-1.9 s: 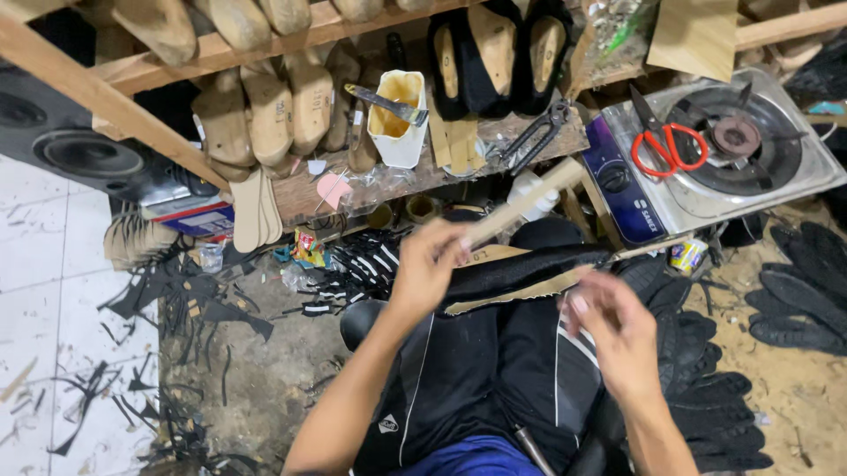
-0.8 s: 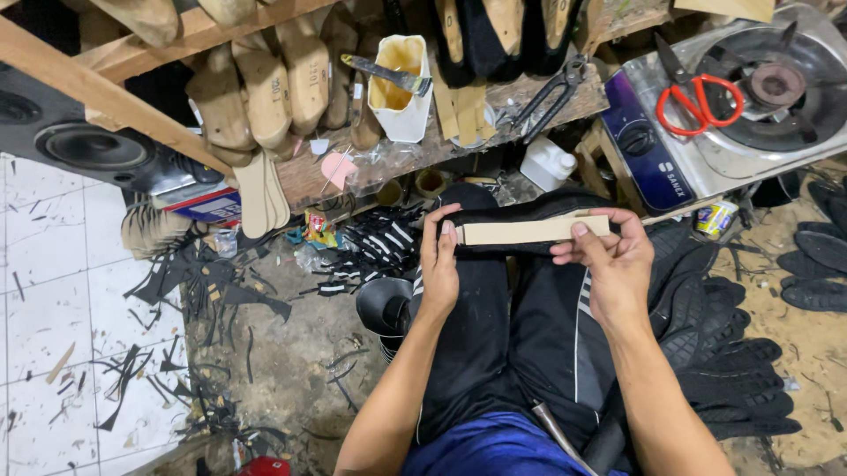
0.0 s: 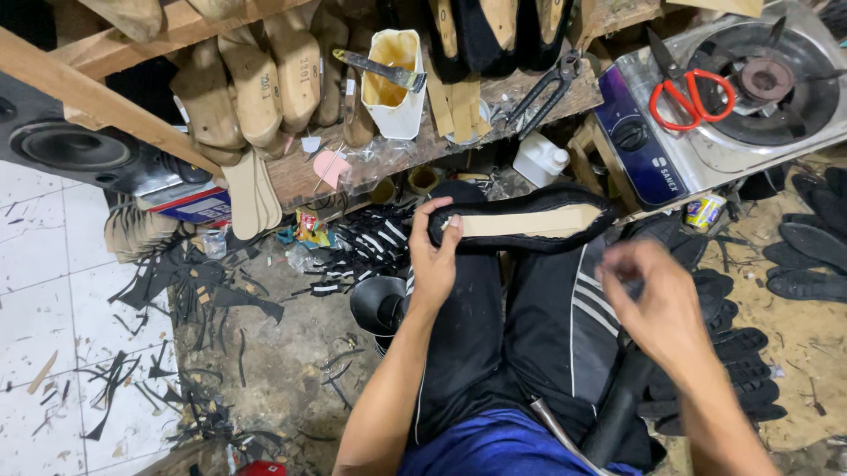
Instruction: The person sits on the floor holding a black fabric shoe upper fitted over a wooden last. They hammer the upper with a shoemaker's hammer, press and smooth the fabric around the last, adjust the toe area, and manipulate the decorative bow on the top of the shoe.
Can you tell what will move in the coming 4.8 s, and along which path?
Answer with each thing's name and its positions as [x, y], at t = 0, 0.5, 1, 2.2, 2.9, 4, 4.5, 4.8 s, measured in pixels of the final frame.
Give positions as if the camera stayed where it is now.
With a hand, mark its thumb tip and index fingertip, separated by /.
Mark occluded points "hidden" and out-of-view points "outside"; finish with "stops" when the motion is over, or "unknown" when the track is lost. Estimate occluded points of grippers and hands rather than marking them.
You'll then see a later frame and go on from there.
black shoe upper on wooden last: [521, 221] [524, 205] [524, 200] [525, 201] [526, 200] [532, 197] [527, 200] [523, 200]
beige cardboard strip: [519, 225] [522, 205] [524, 200] [524, 199] [524, 199] [536, 200] [519, 200] [521, 200]
shoemaker's hammer with black handle: [598, 436] [575, 391] [536, 246] [710, 265] [680, 226] [521, 235] [572, 250] [619, 236]
left hand: [457, 218]/[450, 201] [463, 200]/[456, 184] [462, 199]/[454, 182] [464, 197]/[456, 182] [462, 195]/[455, 180] [434, 187]/[455, 177] [441, 193]/[452, 180] [465, 196]/[454, 181]
right hand: [606, 280]/[615, 262] [607, 399]/[590, 369] [513, 244]/[532, 229] [651, 254]/[631, 267] [627, 241]/[624, 246] [511, 253]/[523, 239] [544, 256]/[553, 239] [586, 252]/[597, 245]

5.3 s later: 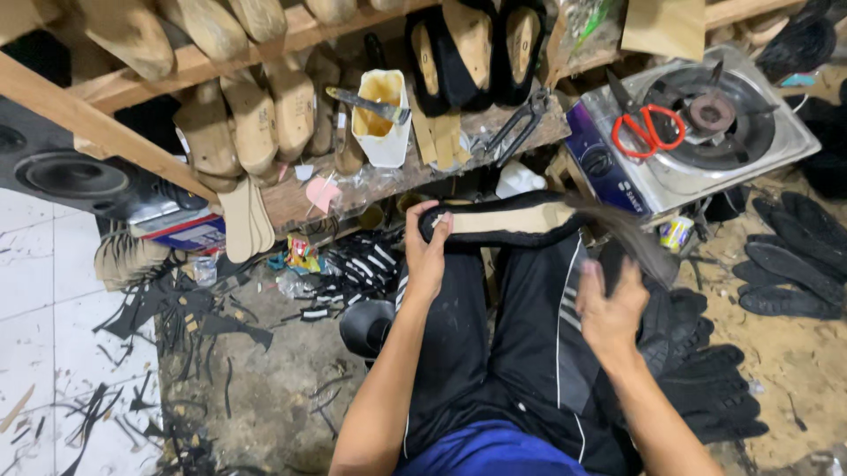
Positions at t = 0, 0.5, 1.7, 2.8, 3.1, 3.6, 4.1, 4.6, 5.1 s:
black shoe upper on wooden last: [503, 221] [502, 217] [503, 236] [481, 283] [510, 284] [510, 277] [480, 295] [482, 297] [518, 315]
beige cardboard strip: [503, 221] [500, 216] hidden hidden hidden hidden hidden hidden [523, 341]
shoemaker's hammer with black handle: [618, 254] [603, 236] [564, 447] stops
left hand: [446, 218]/[436, 205] [445, 213]/[436, 199] [410, 217]/[437, 205] [510, 298]/[463, 228] [509, 313]/[486, 241] [408, 249]/[432, 225] [414, 218]/[483, 212] [414, 218]/[484, 212] [513, 293]/[507, 273]
right hand: [594, 256]/[604, 257] [586, 271]/[597, 286] [625, 349]/[628, 360] [495, 355]/[504, 253] [497, 314]/[528, 257] [569, 319]/[554, 278] [491, 380]/[517, 324] [494, 381]/[523, 323] [560, 346]/[506, 372]

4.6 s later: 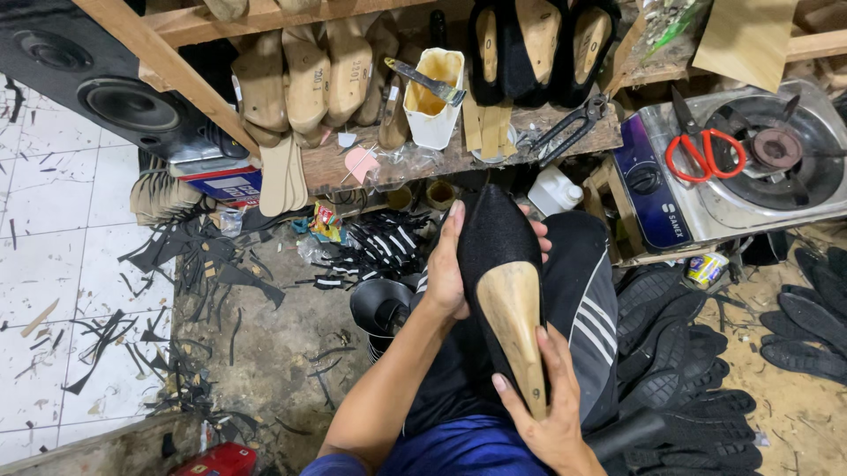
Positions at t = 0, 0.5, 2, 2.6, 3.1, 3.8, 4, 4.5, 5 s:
black shoe upper on wooden last: [506, 294] [539, 317] [542, 267] [540, 284] [523, 279] [504, 301] stops
beige cardboard strip: hidden [542, 343] hidden [515, 305] [528, 303] hidden hidden hidden hidden
left hand: [455, 201]/[526, 208] [544, 292]/[541, 272] [499, 245]/[508, 218] [473, 230]/[501, 201] [496, 233]/[494, 203] [497, 212]/[494, 182] [460, 131]/[447, 81] [460, 137]/[446, 98] [457, 134]/[442, 101]
right hand: [503, 379]/[544, 326] [576, 356]/[516, 372] [535, 358]/[571, 300] [588, 352]/[530, 318] [548, 339]/[518, 319] [523, 178]/[523, 150] [500, 125]/[489, 88] [461, 97]/[446, 90] [459, 98]/[453, 101]

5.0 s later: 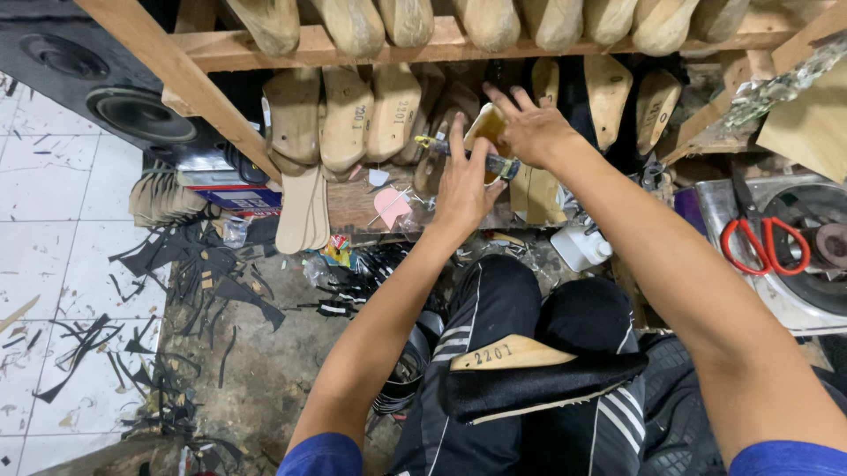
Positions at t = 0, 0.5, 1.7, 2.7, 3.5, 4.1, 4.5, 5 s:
black shoe upper on wooden last: [533, 379] [533, 379] [568, 321] [571, 321] [564, 319] [565, 319] [570, 325] [572, 324]
left hand: [499, 186]/[489, 151] [519, 225]/[492, 157] [534, 356]/[510, 302] [535, 355]/[513, 302] [531, 359]/[508, 303] [529, 353]/[512, 298] [533, 361]/[516, 308] [533, 361]/[517, 308]
right hand: [504, 147]/[495, 147] [620, 127]/[585, 113] [620, 375]/[627, 324] [549, 380]/[535, 336] [623, 373]/[609, 316] [647, 316]/[618, 275] [540, 157]/[504, 124] [518, 132]/[498, 138]

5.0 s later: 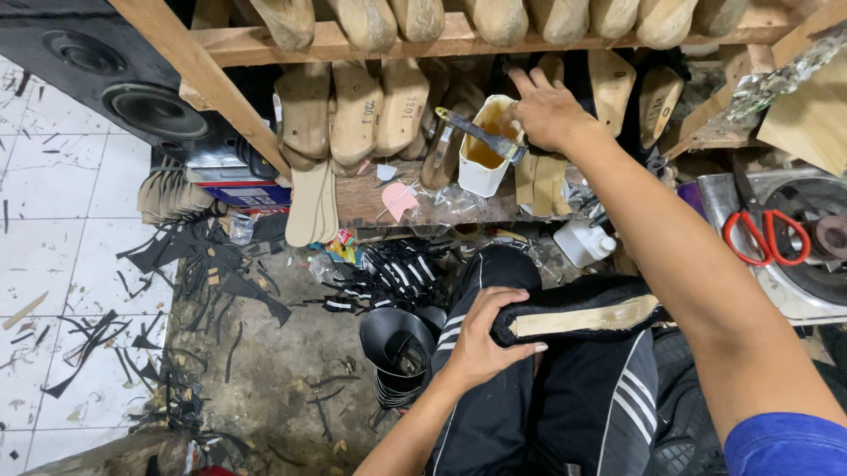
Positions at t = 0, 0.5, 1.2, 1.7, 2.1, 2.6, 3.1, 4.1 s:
beige cardboard strip: [572, 320] [574, 318] [574, 301] [571, 300] [570, 300] [571, 300] [571, 301] [560, 302]
left hand: [539, 350]/[524, 298] [542, 345]/[523, 293] [544, 332]/[522, 278] [537, 331]/[520, 278] [540, 332]/[518, 279] [541, 332]/[521, 279] [541, 334]/[518, 281] [532, 334]/[511, 283]
right hand: [522, 128]/[502, 134] [542, 126]/[518, 126] [596, 357]/[594, 299] [548, 349]/[544, 304] [631, 343]/[625, 296] [612, 345]/[601, 296] [625, 343]/[613, 291] [594, 344]/[593, 296]

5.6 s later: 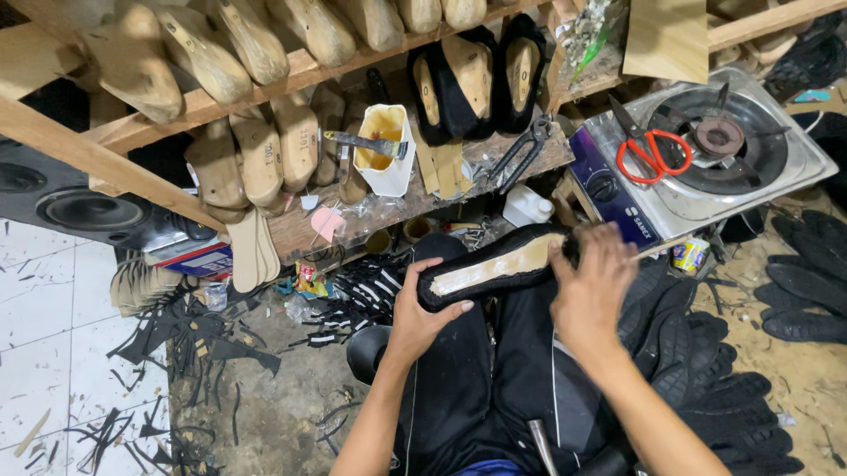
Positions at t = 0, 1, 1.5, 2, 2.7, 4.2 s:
black shoe upper on wooden last: [496, 267] [461, 259] [486, 251] [549, 255] [306, 277] [287, 195]
beige cardboard strip: [488, 270] [444, 249] [458, 244] [515, 249] [300, 288] [273, 207]
left hand: [470, 306]/[438, 261] [416, 297]/[408, 275] [429, 299]/[437, 272] [487, 337]/[476, 278] [326, 323]/[285, 316] [309, 262]/[259, 248]
right hand: [577, 281]/[557, 246] [595, 298]/[617, 272] [541, 306]/[602, 255] [557, 294]/[611, 235] [573, 303]/[606, 265] [552, 290]/[580, 261]

